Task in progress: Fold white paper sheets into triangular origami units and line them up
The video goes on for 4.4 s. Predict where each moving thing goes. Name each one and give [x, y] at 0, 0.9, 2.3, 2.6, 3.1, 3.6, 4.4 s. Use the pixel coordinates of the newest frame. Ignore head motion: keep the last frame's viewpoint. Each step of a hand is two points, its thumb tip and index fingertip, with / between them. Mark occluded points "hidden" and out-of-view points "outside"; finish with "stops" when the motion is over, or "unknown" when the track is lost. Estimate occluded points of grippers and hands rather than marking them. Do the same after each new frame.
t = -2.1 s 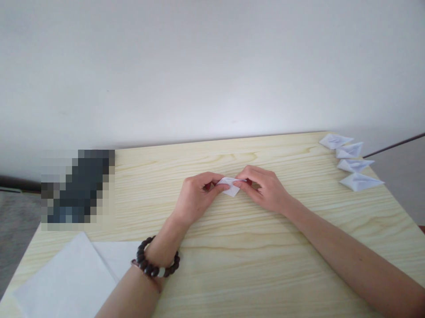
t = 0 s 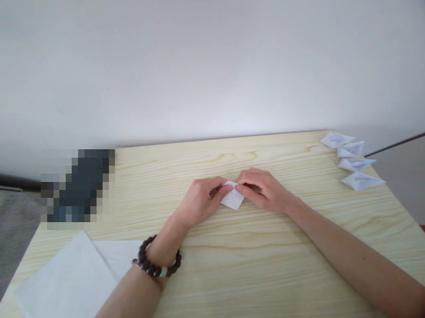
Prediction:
white folded origami paper: [233, 196] [233, 185] [233, 189] [235, 174] [231, 179] stops
left hand: [231, 186]/[226, 197] [231, 186]/[226, 201] [231, 185]/[232, 187] [222, 171]/[228, 172] [227, 177]/[225, 167] [228, 183]/[230, 173] [223, 180]/[226, 174]
right hand: [237, 189]/[241, 195] [238, 181]/[246, 190] [237, 189]/[240, 193] [243, 177]/[237, 173] [247, 182]/[231, 177] [236, 181]/[233, 177] [234, 180]/[233, 177]

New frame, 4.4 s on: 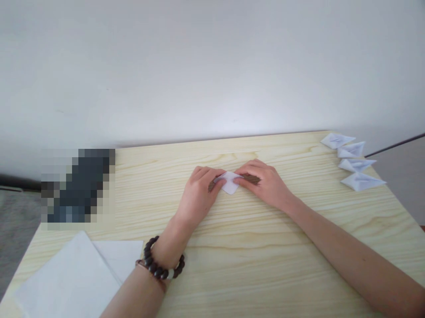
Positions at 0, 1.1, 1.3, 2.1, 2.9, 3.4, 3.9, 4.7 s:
left hand: [223, 180]/[226, 174] [216, 182]/[224, 181] [217, 183]/[224, 183] [218, 186]/[224, 188] [224, 184]/[223, 176] [227, 185]/[226, 181] [229, 184]/[229, 187] [228, 184]/[230, 178]
right hand: [235, 180]/[233, 178] [241, 180]/[230, 183] [238, 182]/[230, 181] [242, 183]/[229, 184] [236, 183]/[236, 178] [237, 186]/[236, 187] [240, 186]/[235, 190] [241, 182]/[242, 191]

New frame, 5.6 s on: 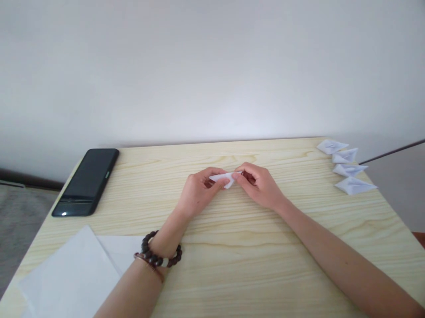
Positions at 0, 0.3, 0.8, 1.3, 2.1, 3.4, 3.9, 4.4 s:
white folded origami paper: [225, 178] [221, 165] [221, 175] [222, 175] [223, 176] [221, 171] [221, 172] [227, 171]
left hand: [230, 180]/[227, 176] [223, 163]/[219, 160] [228, 177]/[224, 172] [221, 167]/[224, 171] [222, 170]/[225, 181] [224, 171]/[226, 162] [225, 173]/[228, 165] [225, 178]/[229, 166]
right hand: [233, 176]/[234, 181] [227, 163]/[227, 167] [227, 174]/[227, 177] [230, 170]/[232, 178] [230, 170]/[237, 188] [226, 177]/[222, 169] [227, 178]/[223, 170] [230, 175]/[228, 169]

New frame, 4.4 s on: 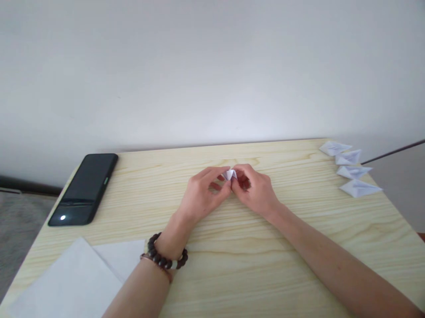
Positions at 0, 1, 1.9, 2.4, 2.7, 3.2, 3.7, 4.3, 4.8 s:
left hand: [228, 183]/[232, 170] [223, 181]/[224, 174] [225, 179]/[228, 173] [227, 176]/[228, 173] [229, 179]/[227, 173] [230, 180]/[229, 181] [232, 180]/[228, 184] [232, 186]/[226, 192] [234, 186]/[226, 193]
right hand: [233, 180]/[231, 174] [232, 183]/[226, 177] [237, 179]/[225, 176] [237, 180]/[225, 176] [233, 177]/[231, 171] [231, 178]/[230, 180] [231, 179]/[231, 183] [230, 180]/[231, 180] [231, 176]/[232, 179]

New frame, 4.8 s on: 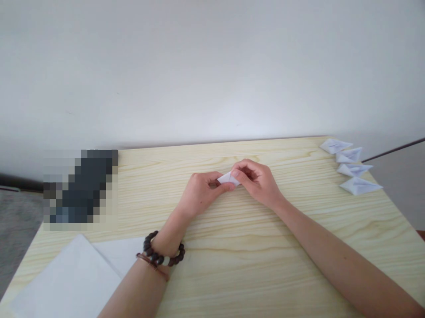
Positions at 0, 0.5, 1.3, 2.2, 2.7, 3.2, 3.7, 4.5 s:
white folded origami paper: [229, 178] [230, 181] [228, 178] [227, 182] [228, 183] [228, 179] [223, 172] [225, 183]
left hand: [235, 183]/[227, 191] [231, 180]/[231, 182] [230, 175]/[228, 173] [232, 179]/[227, 176] [230, 179]/[228, 180] [232, 184]/[230, 192] [227, 173]/[228, 172] [230, 177]/[226, 180]

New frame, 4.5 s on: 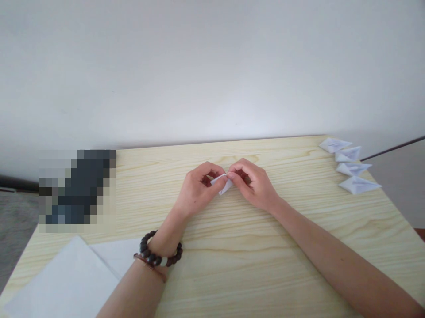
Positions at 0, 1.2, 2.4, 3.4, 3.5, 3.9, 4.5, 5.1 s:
white folded origami paper: [223, 183] [221, 170] [222, 173] stops
left hand: [228, 177]/[225, 179] [214, 162]/[211, 162] [215, 182]/[218, 171] [215, 176]/[216, 176] [215, 177]/[215, 177] [215, 177]/[218, 172] stops
right hand: [229, 176]/[231, 179] [234, 179]/[230, 168] [230, 176]/[227, 173] stops

